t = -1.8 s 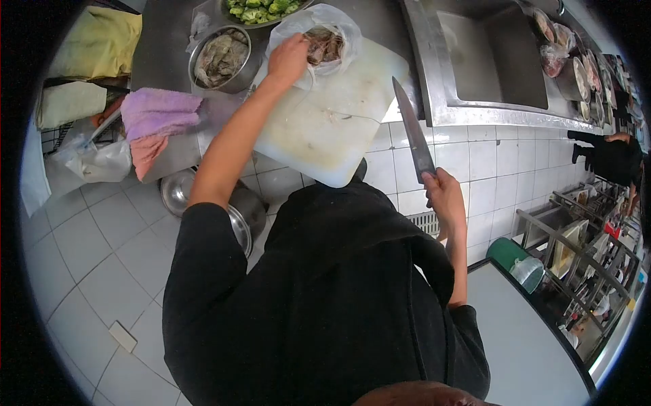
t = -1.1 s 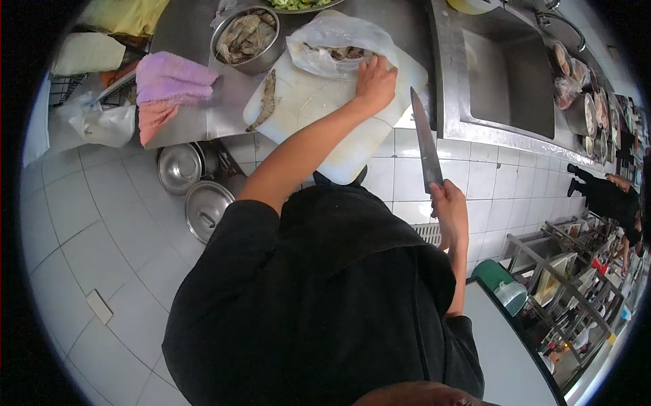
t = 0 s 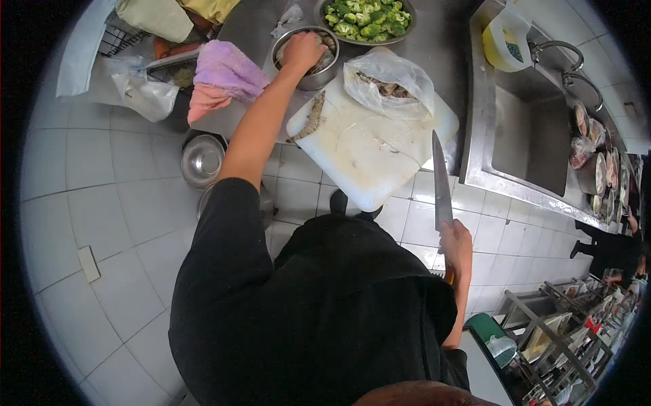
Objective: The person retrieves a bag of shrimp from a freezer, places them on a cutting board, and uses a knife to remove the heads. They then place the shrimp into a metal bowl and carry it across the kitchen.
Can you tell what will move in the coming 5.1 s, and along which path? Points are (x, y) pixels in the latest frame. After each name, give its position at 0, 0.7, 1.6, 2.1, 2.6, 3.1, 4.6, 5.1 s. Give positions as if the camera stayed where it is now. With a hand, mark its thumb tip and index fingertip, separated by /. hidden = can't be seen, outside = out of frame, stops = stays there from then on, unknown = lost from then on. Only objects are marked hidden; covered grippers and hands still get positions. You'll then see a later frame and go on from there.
large kitchen knife with orange handle: (442, 198) (433, 198) (421, 195) (395, 203) (401, 217) (396, 213) (397, 217) (403, 212)
raw grey shrimp: hidden (313, 61) (344, 152) (345, 156) (361, 156) (363, 159) stops
left hand: (321, 46)/(315, 40) (298, 61)/(298, 50) (334, 153)/(332, 139) (338, 166)/(341, 151) (358, 162)/(359, 152) (364, 165)/(365, 155) (348, 172)/(356, 162) (348, 171)/(357, 163)
right hand: (444, 223)/(443, 233) (435, 223)/(436, 232) (428, 223)/(432, 227) (412, 228)/(417, 227) (414, 243)/(419, 244) (407, 238)/(413, 239) (410, 232)/(412, 242) (414, 221)/(420, 236)

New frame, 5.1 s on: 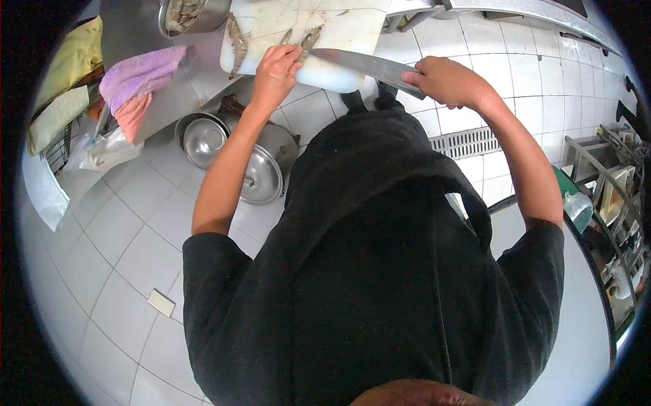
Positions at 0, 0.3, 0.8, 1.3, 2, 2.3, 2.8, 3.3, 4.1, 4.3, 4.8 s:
large kitchen knife with orange handle: (384, 70) (375, 74) (382, 70) (384, 80) (387, 67) (389, 65) (388, 76) (382, 87) (381, 76) (384, 82) (375, 92)
left hand: (298, 63)/(301, 49) (300, 62)/(300, 49) (294, 46)/(293, 28) (309, 24)/(307, 3) (306, 59)/(302, 45) (310, 40)/(299, 26) (325, 21)/outside (315, 20)/(290, 3) (320, 13)/outside unknown
right hand: (403, 74)/(426, 90) (396, 80)/(418, 99) (403, 75)/(423, 93) (400, 87)/(416, 99) (408, 75)/(421, 89) (409, 71)/(423, 83) (407, 83)/(419, 95) (397, 95)/(406, 106) (401, 88)/(411, 94) (399, 92)/(411, 103) (391, 104)/(400, 114)

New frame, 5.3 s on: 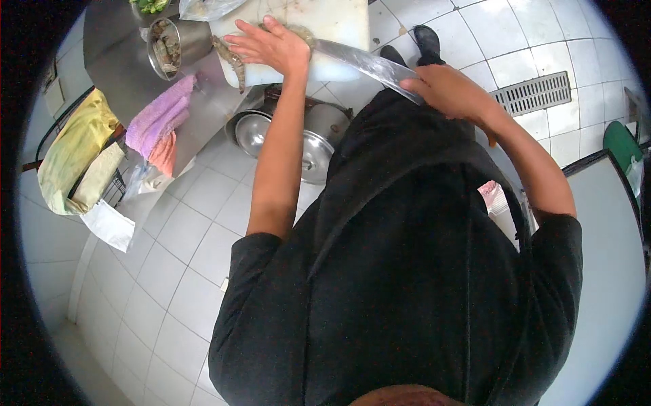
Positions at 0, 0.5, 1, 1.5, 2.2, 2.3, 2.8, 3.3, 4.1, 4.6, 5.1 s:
large kitchen knife with orange handle: (384, 70) (381, 71) (384, 79) (421, 60) (367, 37) (372, 37) (382, 25) (350, 34) (351, 22) (348, 10) (334, 33)
raw grey shrimp: (304, 37) (305, 35) (297, 34) (288, 33) (253, 59) stops
raw grey shrimp: hidden hidden hidden hidden hidden hidden hidden hidden hidden (162, 44) (130, 67)
right hand: (401, 80)/(425, 92) (403, 82)/(427, 95) (407, 92)/(423, 95) (454, 81)/(476, 96) (409, 57)/(437, 71) (417, 62)/(440, 77) (418, 62)/(441, 82) (386, 72)/(408, 88) (388, 53)/(412, 66) (384, 41)/(408, 53) (357, 70)/(380, 80)

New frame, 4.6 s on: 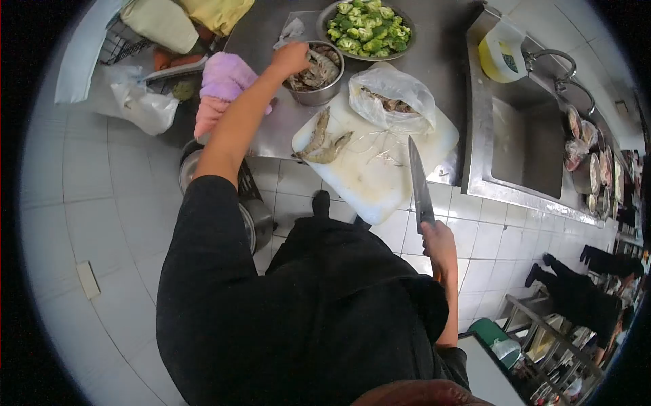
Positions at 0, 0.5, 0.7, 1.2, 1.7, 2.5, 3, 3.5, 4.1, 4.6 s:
large kitchen knife with orange handle: (422, 198) (408, 201) (410, 199) (458, 207) (420, 229) (413, 244) (413, 242) (417, 235) (425, 232) (416, 240)
raw grey shrimp: (312, 61) (298, 39) (314, 31) (411, 107) (364, 182) (373, 188) (383, 184) (383, 184) (376, 183) (375, 187)
left hand: (307, 62)/(303, 52) (292, 26)/(294, 22) (298, 22)/(305, 11) (401, 102)/(403, 86) (357, 182)/(357, 170) (370, 193)/(372, 180) (381, 191)/(381, 182) (381, 189)/(382, 184) (374, 180)/(368, 171) (363, 199)/(367, 187)
right hand: (424, 224)/(427, 235) (404, 226)/(405, 238) (407, 224)/(410, 233) (452, 233)/(450, 239) (430, 258)/(433, 258) (427, 271)/(432, 272) (423, 265)/(428, 267) (429, 261)/(434, 258) (440, 254)/(444, 253) (430, 249)/(432, 264)

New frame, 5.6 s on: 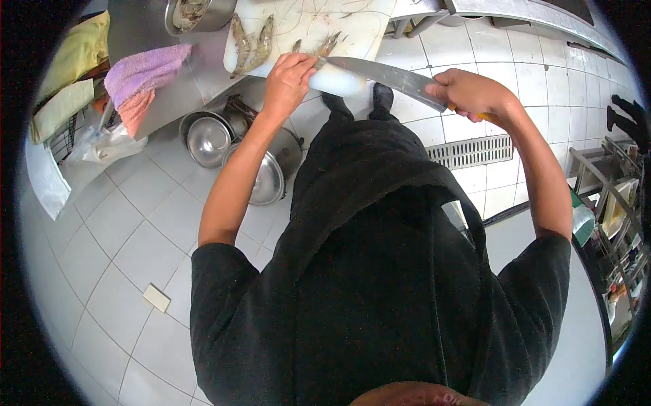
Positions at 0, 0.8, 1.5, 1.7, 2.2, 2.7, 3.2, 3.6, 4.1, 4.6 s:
large kitchen knife with orange handle: (407, 83) (397, 94) (393, 101) (396, 93) (392, 97) (394, 96) (391, 100) (387, 96) (389, 94) (383, 100)
raw grey shrimp: (323, 52) (331, 43) (322, 41) (324, 43) (331, 46) (330, 42) (332, 44) (325, 37) (330, 34) (331, 34)
left hand: (314, 71)/(316, 59) (328, 29)/(328, 11) (312, 23)/(287, 15) (340, 25)/(323, 2) (332, 14)/outside (331, 14)/outside (327, 12)/(294, 0) (310, 6)/(274, 6) (322, 7)/outside (320, 4)/outside
right hand: (428, 89)/(444, 102) (416, 104)/(430, 120) (410, 112)/(417, 126) (413, 102)/(420, 117) (406, 108)/(413, 121) (406, 104)/(413, 119) (405, 113)/(409, 125) (401, 109)/(405, 122) (401, 106)/(407, 120) (396, 111)/(400, 123)

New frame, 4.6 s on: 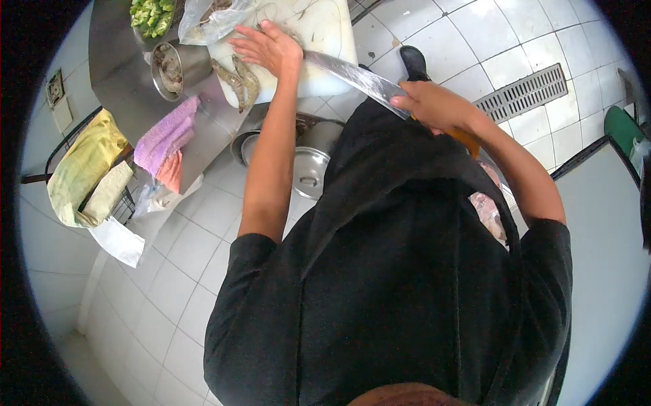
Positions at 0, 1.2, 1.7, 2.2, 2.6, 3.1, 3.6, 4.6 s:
large kitchen knife with orange handle: (374, 87) (382, 66) (311, 52) (299, 95) (300, 91) (317, 63) (291, 69) (299, 67)
raw grey shrimp: (297, 40) (278, 41) stops
raw grey shrimp: hidden hidden hidden hidden hidden hidden (157, 68) (149, 80)
left hand: (266, 21)/(234, 30) (185, 69)/(176, 71) (165, 97)/(169, 83) (167, 87)/(170, 68) (165, 89)/(165, 73) (168, 73)/(169, 51) (159, 82)/(160, 71) (144, 86)/(139, 81)
right hand: (390, 95)/(404, 103) (415, 91)/(430, 105) (340, 83)/(361, 98) (321, 114)/(341, 120) (320, 114)/(343, 117) (342, 88)/(362, 91) (313, 97)/(335, 104) (322, 94)/(341, 103)

